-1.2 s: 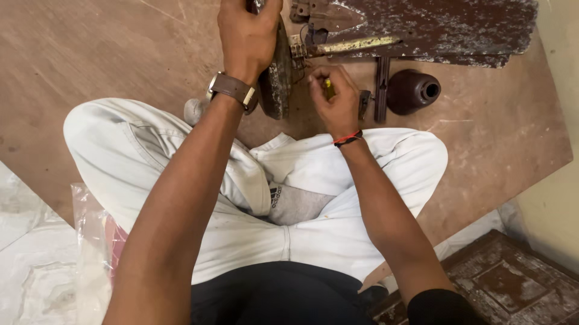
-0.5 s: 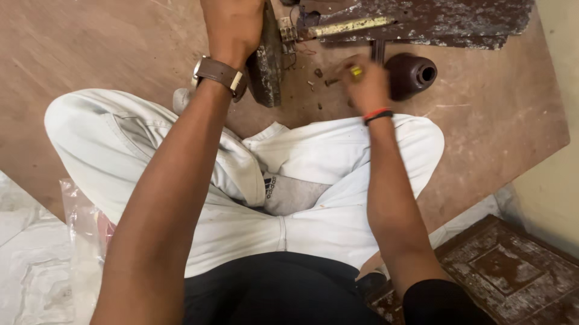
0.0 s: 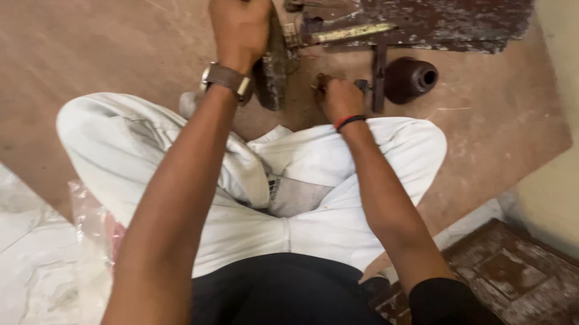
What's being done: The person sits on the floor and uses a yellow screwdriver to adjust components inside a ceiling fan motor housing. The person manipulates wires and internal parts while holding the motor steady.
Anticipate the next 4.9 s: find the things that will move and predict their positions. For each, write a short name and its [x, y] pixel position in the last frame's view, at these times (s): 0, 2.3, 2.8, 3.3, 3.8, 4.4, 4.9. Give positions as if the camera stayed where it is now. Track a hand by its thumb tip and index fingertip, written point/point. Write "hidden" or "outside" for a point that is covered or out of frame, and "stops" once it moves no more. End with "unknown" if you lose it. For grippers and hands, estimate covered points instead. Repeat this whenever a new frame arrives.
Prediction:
yellow screwdriver: hidden [350, 149] [350, 153] [349, 150] [345, 148] [349, 96] [321, 88]
small metal screw: hidden [355, 93] [356, 113] [354, 108] [347, 104] hidden hidden
right hand: [320, 91]/[323, 85] [370, 103]/[361, 88] [369, 118]/[362, 107] [368, 113]/[359, 103] [366, 108]/[353, 104] [353, 40]/[350, 32] [305, 57]/[308, 49]

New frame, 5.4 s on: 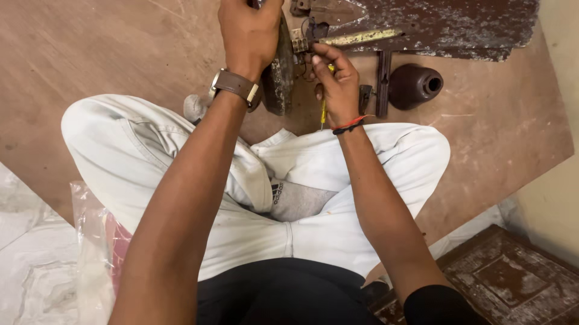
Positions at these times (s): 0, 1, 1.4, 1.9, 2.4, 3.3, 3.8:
yellow screwdriver: [326, 94] [329, 94] [327, 94] [326, 95] [326, 95] [312, 96] [309, 97]
left hand: outside outside/[262, 3] outside/[262, 4] outside/[260, 6] outside/[258, 9] outside/[258, 10] outside/[262, 13]
right hand: [316, 60]/[316, 48] [317, 62]/[318, 48] [323, 59]/[318, 46] [318, 62]/[314, 47] [318, 60]/[314, 52] [303, 55]/[309, 53] [304, 56]/[312, 53]

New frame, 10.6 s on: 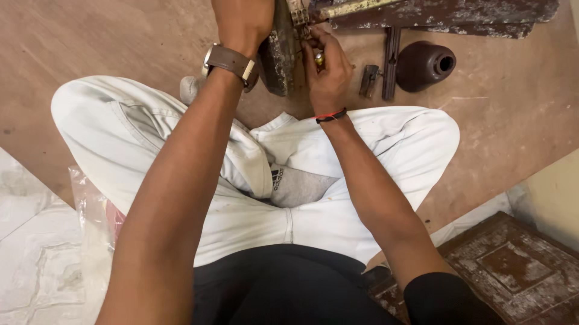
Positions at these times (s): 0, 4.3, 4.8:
yellow screwdriver: [318, 60] hidden [383, 66]
right hand: [309, 44]/[315, 29] [363, 41]/[364, 28] [380, 34]/[381, 30]

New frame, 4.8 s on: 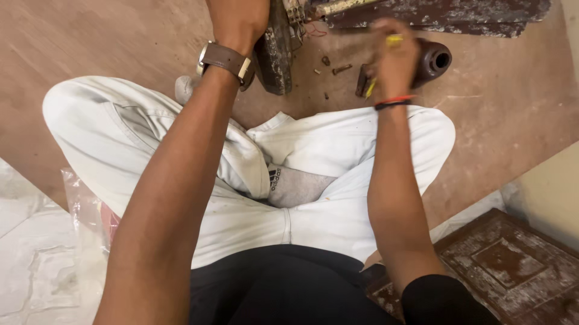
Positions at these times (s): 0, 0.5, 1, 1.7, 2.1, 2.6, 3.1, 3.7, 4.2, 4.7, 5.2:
yellow screwdriver: [382, 65] [373, 70] [364, 76] [358, 73] [329, 39] hidden hidden [372, 23] [334, 30] [329, 29] [326, 28]
right hand: [378, 33]/[380, 29] [308, 61]/[303, 56] [356, 39]/[354, 40] [353, 37]/[352, 30] [312, 29]/[314, 19] [304, 28]/[307, 18] [311, 30]/[309, 19] [412, 17]/[403, 4] [350, 27]/[356, 1] [343, 26]/[351, 5] [334, 26]/outside

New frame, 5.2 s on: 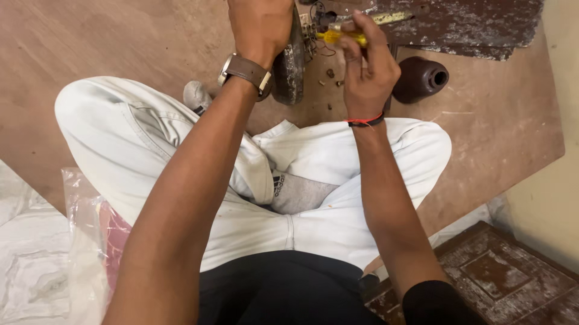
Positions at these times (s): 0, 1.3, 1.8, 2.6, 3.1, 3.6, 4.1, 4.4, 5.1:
yellow screwdriver: [340, 37] [332, 29] [341, 32] [338, 41] [341, 40] [340, 40] [336, 42] [334, 47] [344, 44]
right hand: [347, 35]/[359, 10] [328, 28]/outside [344, 30]/[355, 2] [338, 39]/[352, 16] [348, 29]/[358, 33] [337, 38]/[353, 32] [337, 35]/[356, 39] [332, 42]/[348, 49] [350, 47]/[356, 37]

